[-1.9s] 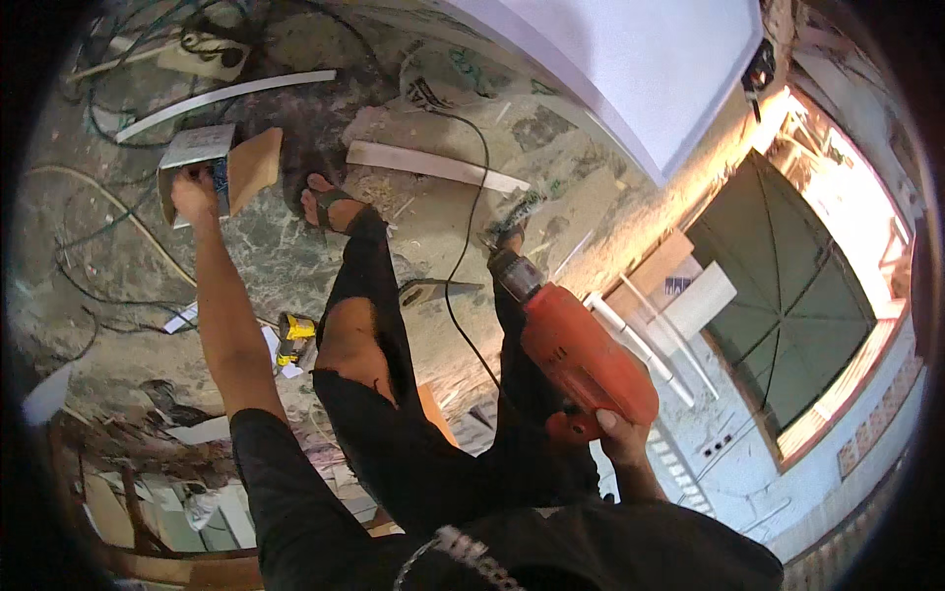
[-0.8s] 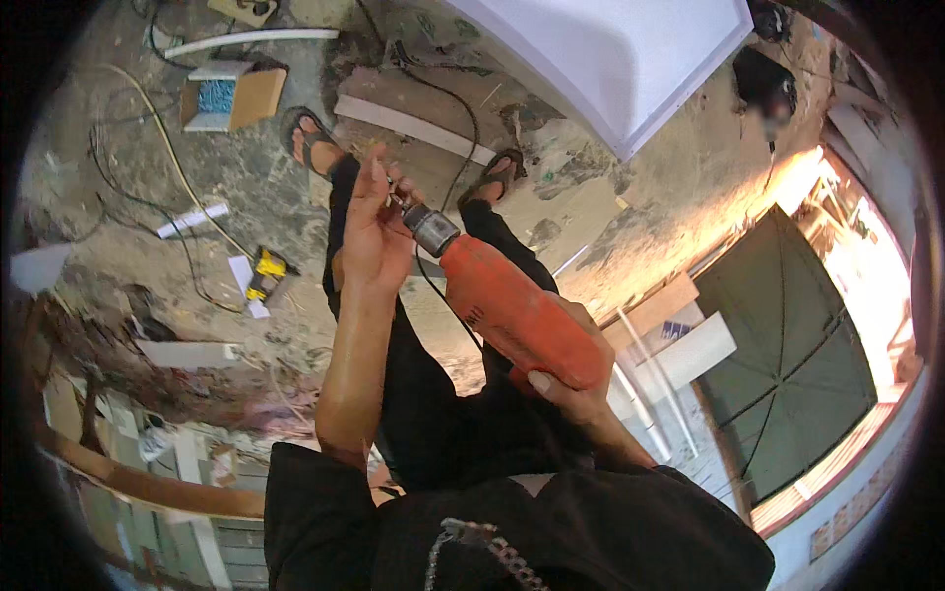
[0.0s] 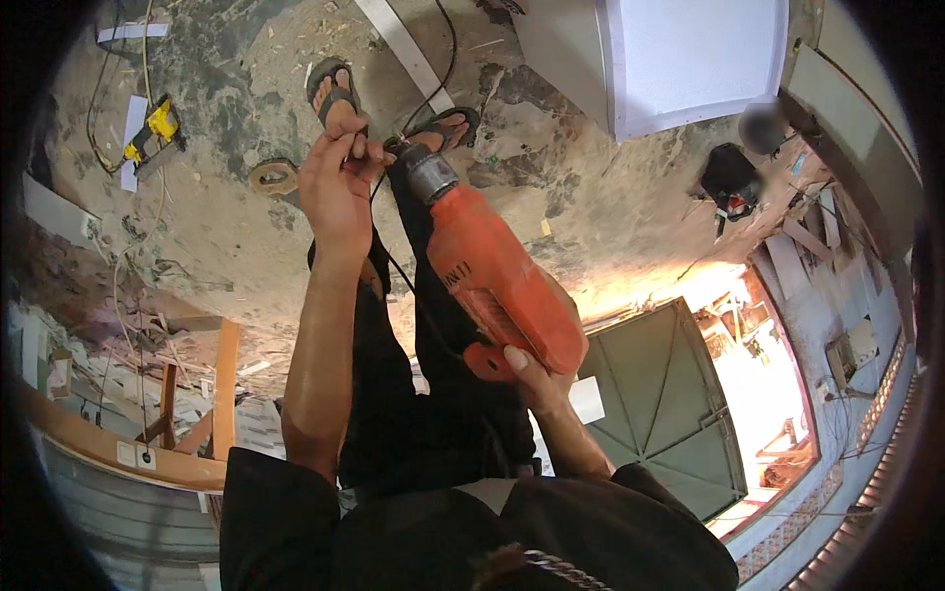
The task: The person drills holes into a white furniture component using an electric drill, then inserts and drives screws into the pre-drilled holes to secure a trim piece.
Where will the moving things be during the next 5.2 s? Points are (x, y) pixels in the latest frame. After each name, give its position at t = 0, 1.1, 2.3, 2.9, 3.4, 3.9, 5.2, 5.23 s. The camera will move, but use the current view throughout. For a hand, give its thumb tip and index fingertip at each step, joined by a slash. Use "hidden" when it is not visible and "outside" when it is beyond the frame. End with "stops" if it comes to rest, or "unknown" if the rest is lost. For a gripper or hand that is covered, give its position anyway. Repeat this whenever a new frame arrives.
orange electric drill: (498, 281) (406, 282) (493, 72) (487, 104) (492, 116) (500, 123) stops
blue screw: hidden (268, 118) outside outside outside outside outside outside
left hand: (348, 135)/(357, 115) (247, 102)/(278, 103) outside outside outside outside outside outside
right hand: (503, 353)/(533, 278) (411, 378)/(459, 296) (496, 121)/(510, 69) (489, 137)/(497, 74) (501, 176)/(515, 118) stops

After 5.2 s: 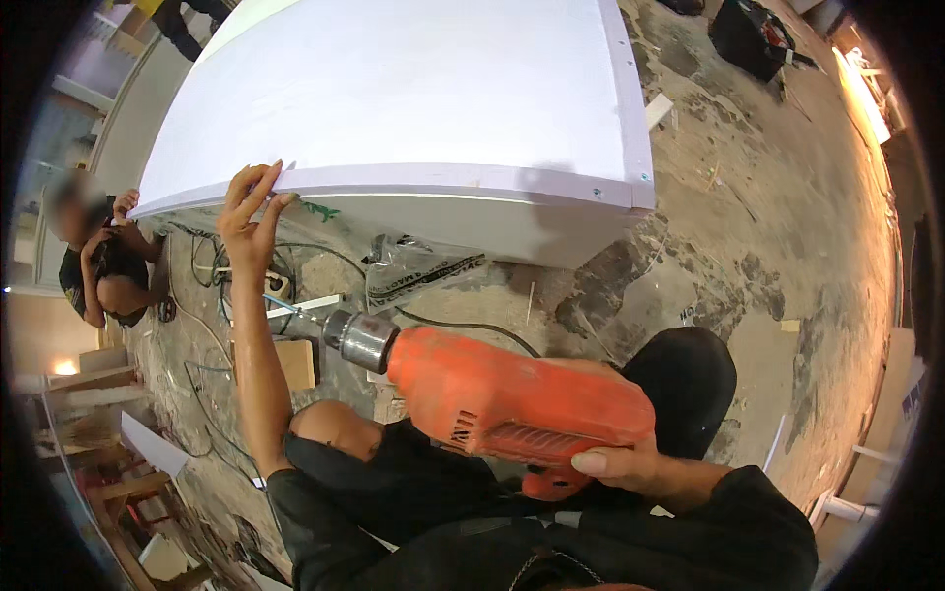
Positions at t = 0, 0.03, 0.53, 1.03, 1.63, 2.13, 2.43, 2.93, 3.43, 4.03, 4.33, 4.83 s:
orange electric drill: (509, 402) (511, 402) (536, 391) (540, 386) (549, 373) (546, 370) (548, 368) (539, 370) (511, 398) (505, 418) (510, 416) (510, 402)
blue screw: (281, 301) (283, 301) (309, 293) (318, 291) (338, 271) (340, 271) (343, 268) (334, 275) (303, 306) (302, 302) stops
left hand: (289, 194)/(283, 165) (290, 197)/(283, 167) (298, 190)/(289, 161) (300, 188)/(290, 159) (287, 188)/(273, 163) (290, 190)/(276, 165) (287, 189)/(271, 162) (282, 188)/(267, 165) (260, 193)/(255, 172) stops
right hand: (573, 467)/(546, 371) (572, 466)/(545, 371) (598, 458)/(568, 364) (605, 453)/(573, 360) (621, 425)/(578, 365) (610, 412)/(570, 355) (611, 409)/(573, 353) (603, 423)/(566, 365) (561, 457)/(541, 373) (548, 476)/(523, 371) (549, 477)/(528, 373) (551, 467)/(531, 376)

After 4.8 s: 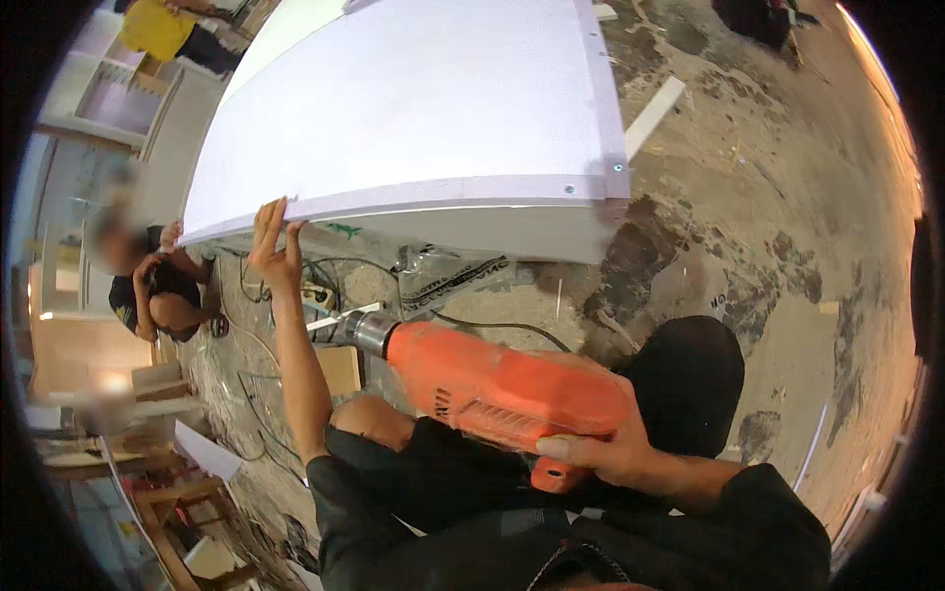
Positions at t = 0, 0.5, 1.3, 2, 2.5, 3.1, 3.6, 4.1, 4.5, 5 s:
orange electric drill: (502, 392) (501, 384) (502, 379) (526, 361) (525, 356) (523, 358) (510, 365) (500, 366) (501, 372) (506, 390)
blue screw: (317, 307) (316, 305) (331, 311) (348, 286) (348, 285) (349, 290) (345, 294) (335, 296) (336, 298) (328, 311)
right hand: (537, 452)/(525, 368) (547, 443)/(531, 359) (554, 438)/(538, 362) (578, 396)/(562, 341) (575, 394)/(559, 339) (575, 409)/(565, 349) (549, 411)/(545, 346) (541, 421)/(535, 352) (540, 425)/(535, 349) (548, 444)/(533, 365)

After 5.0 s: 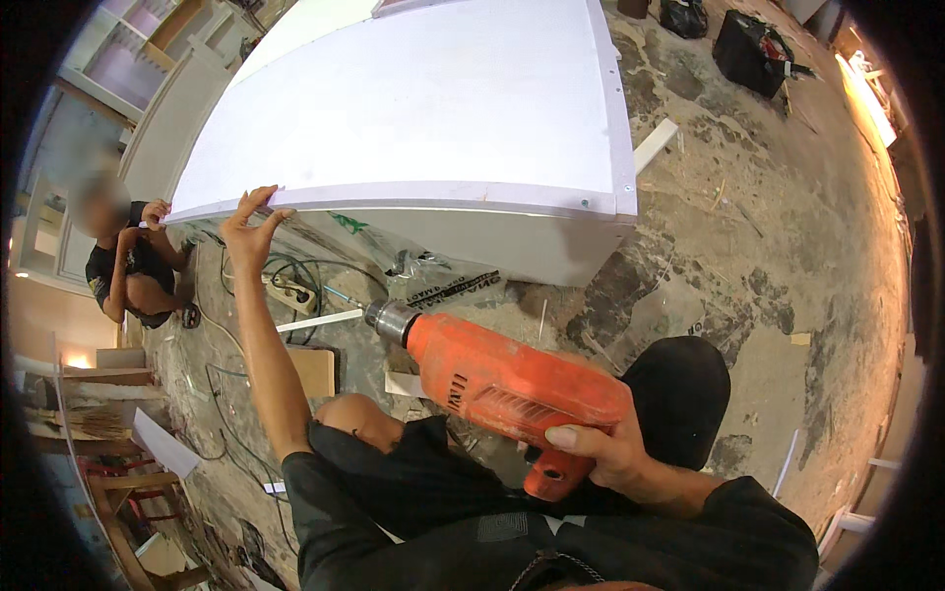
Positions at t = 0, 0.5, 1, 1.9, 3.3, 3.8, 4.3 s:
orange electric drill: (512, 387) (507, 393) (438, 516) (222, 184) (240, 152) (240, 137) (242, 138)
blue screw: (340, 294) (328, 294) (284, 344) hidden hidden (360, 222) (366, 222)
left hand: (285, 211)/(274, 189) (278, 232)/(254, 199) (205, 305)/(258, 265) (326, 213)/(368, 203) (355, 221)/(394, 205) (356, 224)/(368, 206) (363, 227)/(368, 211)
right hand: (555, 438)/(536, 366) (547, 449)/(537, 374) outside/(516, 498) (115, 219)/(297, 146) (166, 177)/(269, 113) (168, 145)/(269, 94) (169, 149)/(271, 99)

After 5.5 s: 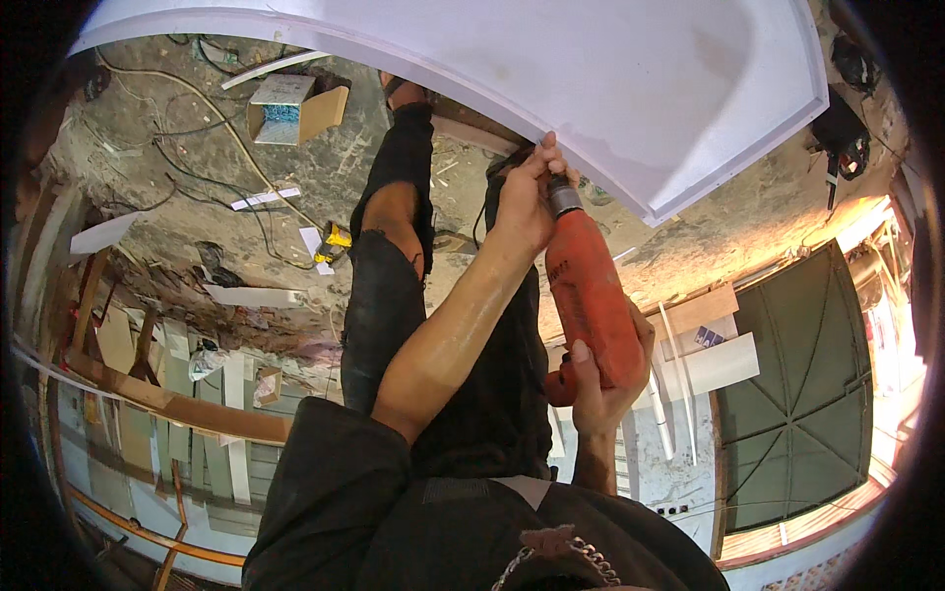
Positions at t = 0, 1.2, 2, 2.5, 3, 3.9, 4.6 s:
right hand: (577, 346)/(622, 302) (596, 341)/(634, 297) (583, 347)/(627, 303) (588, 349)/(632, 302) (586, 340)/(631, 301) stops

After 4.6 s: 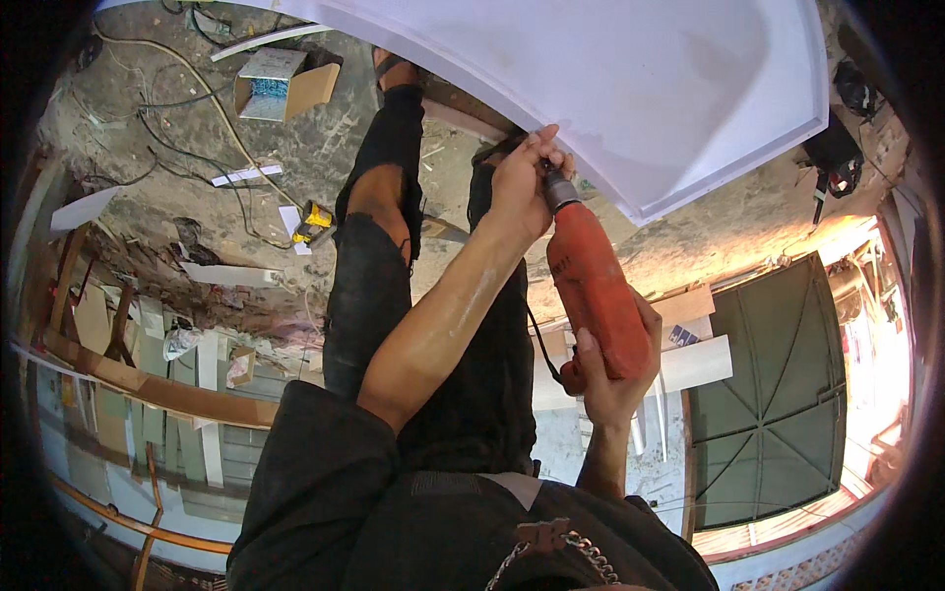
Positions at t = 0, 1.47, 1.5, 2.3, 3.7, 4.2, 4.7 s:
orange electric drill: (596, 291) (602, 288) (601, 289) (598, 286) (616, 289) (608, 285) (608, 285)
right hand: (582, 332)/(626, 291) (586, 332)/(633, 291) (586, 332)/(633, 290) (583, 333)/(631, 276) (605, 338)/(642, 286) (602, 334)/(634, 281) (596, 333)/(639, 273)

